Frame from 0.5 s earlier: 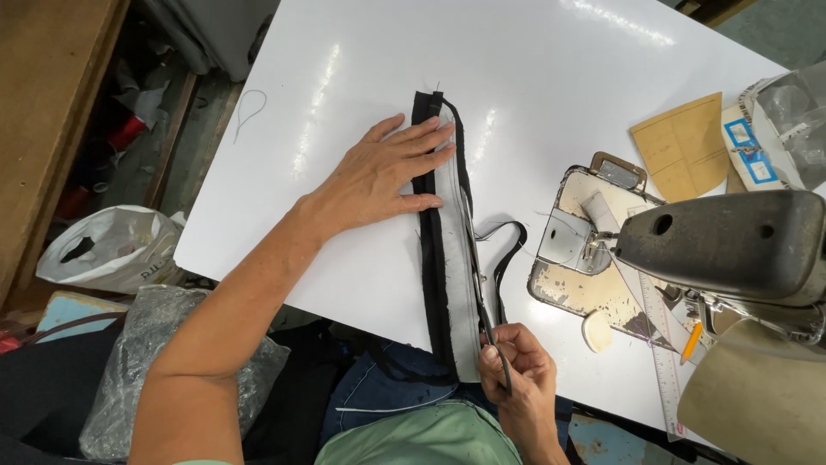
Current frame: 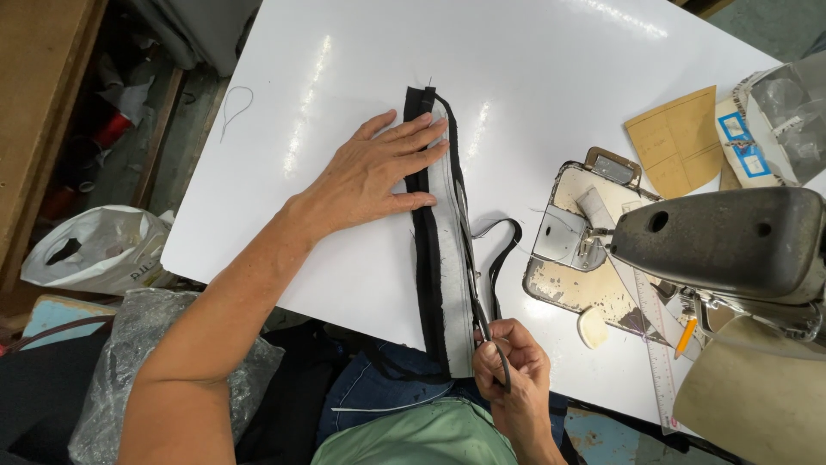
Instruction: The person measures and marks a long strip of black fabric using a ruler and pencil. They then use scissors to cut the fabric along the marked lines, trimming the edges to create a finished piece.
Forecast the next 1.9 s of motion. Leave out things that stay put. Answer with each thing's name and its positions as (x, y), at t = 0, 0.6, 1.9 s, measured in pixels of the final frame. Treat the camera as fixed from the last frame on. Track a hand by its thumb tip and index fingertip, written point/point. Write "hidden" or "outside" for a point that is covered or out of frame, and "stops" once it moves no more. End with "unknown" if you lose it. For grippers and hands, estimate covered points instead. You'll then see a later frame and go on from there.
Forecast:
black-handled metal scissors: (476, 297) (470, 299) (459, 263)
left hand: (431, 199)/(447, 144) (431, 199)/(447, 144) (433, 200)/(432, 107)
right hand: (483, 343)/(482, 340) (472, 343)/(475, 343) (452, 302)/(465, 305)

